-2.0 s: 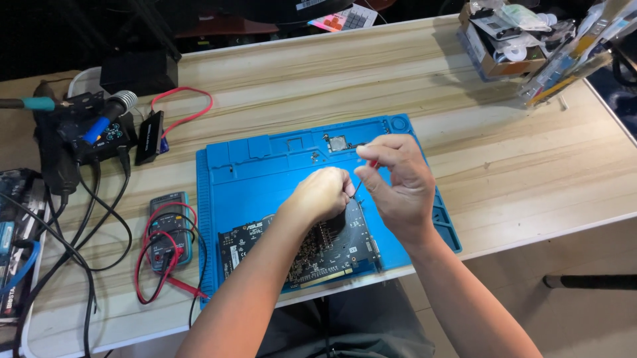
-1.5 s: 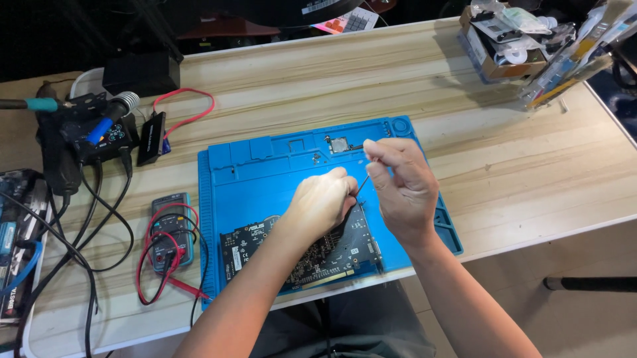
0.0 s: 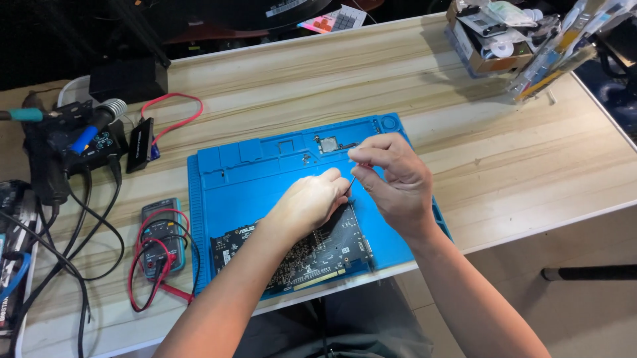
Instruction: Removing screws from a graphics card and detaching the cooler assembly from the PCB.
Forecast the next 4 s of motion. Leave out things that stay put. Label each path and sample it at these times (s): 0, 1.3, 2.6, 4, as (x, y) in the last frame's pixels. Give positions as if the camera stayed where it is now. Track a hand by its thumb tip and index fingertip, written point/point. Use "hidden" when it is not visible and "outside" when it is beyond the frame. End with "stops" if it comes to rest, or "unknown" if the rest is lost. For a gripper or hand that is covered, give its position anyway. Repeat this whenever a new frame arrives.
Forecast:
red-handled screwdriver: (358, 174) (385, 204) (357, 210) (353, 204)
left hand: (349, 199)/(338, 197) (367, 185)/(358, 187) (262, 312)/(232, 221) (285, 305)/(272, 215)
right hand: (352, 167)/(352, 152) (392, 219)/(390, 218) (343, 279)/(355, 229) (351, 253)/(359, 216)

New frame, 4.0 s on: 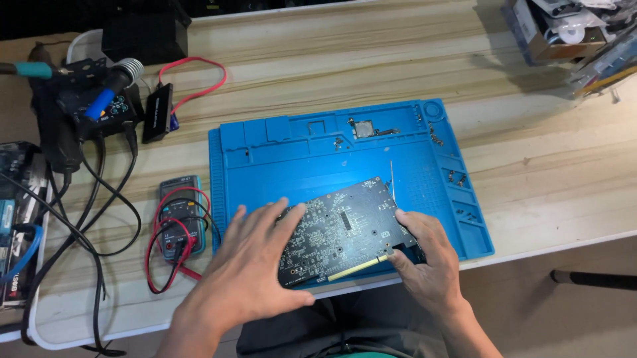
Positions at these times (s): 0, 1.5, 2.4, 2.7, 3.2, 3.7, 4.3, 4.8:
black ASUS graphics card: (333, 236) (338, 231) (321, 244) (321, 244) (352, 235) (362, 230) stops
red-handled screwdriver: (395, 201) (407, 207) (425, 208) (440, 204) (458, 201) (324, 238) (272, 224) (269, 225)
left hand: (312, 302)/(304, 205) (329, 287)/(323, 205) (257, 259)/(240, 204) (250, 299)/(235, 269) (290, 290)/(272, 256) (258, 255)/(262, 231) (276, 241)/(279, 228) (278, 237)/(280, 226)
right hand: (390, 254)/(400, 214) (406, 254)/(412, 226) (444, 234)/(435, 223) (429, 230)/(424, 229) (454, 226)/(451, 221) (338, 246)/(335, 223) (263, 234)/(271, 222) (259, 232)/(267, 220)

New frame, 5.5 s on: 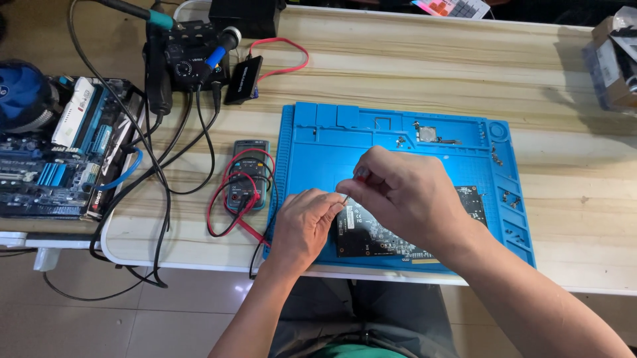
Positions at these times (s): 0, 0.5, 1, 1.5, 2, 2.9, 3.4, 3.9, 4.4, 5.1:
red-handled screwdriver: (355, 185) (346, 195) (344, 191) (341, 187) hidden hidden hidden hidden hidden (346, 193)
left hand: (343, 210)/(343, 200) (332, 201)/(342, 185) (340, 198)/(344, 180) (344, 190)/(343, 193) (337, 208)/(327, 223) (331, 208)/(318, 222) (346, 210)/(344, 205) (336, 198)/(341, 199) (340, 206)/(337, 212) (340, 204)/(343, 204)
right hand: (343, 188)/(364, 180) (345, 193)/(368, 187) (332, 180)/(315, 184) (332, 170)/(331, 154) (328, 189)/(329, 177) (346, 184)/(350, 164) (356, 193)/(352, 176) (347, 181)/(335, 174) (330, 188)/(319, 201) (314, 189)/(316, 173)

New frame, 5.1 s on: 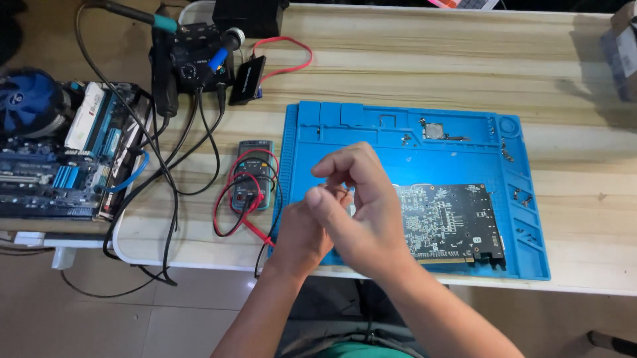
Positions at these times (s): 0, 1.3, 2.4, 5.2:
left hand: (343, 202)/(345, 202) (338, 207)/(344, 201) (345, 204)/(346, 205) (596, 211)/(584, 219)
right hand: (309, 187)/(314, 171) (331, 203)/(346, 216) (332, 180)/(321, 168) unknown

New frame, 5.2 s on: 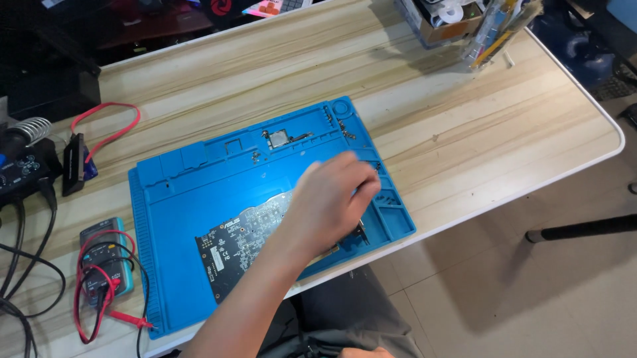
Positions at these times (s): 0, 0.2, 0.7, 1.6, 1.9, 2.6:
black ASUS graphics card: (274, 241) (274, 241) (274, 241) (274, 241) (274, 238) (283, 231)
red-handled screwdriver: hidden hidden (345, 319) (347, 295) (348, 286) (327, 304)
left hand: (376, 179)/(372, 189) (296, 282)/(286, 308) unknown

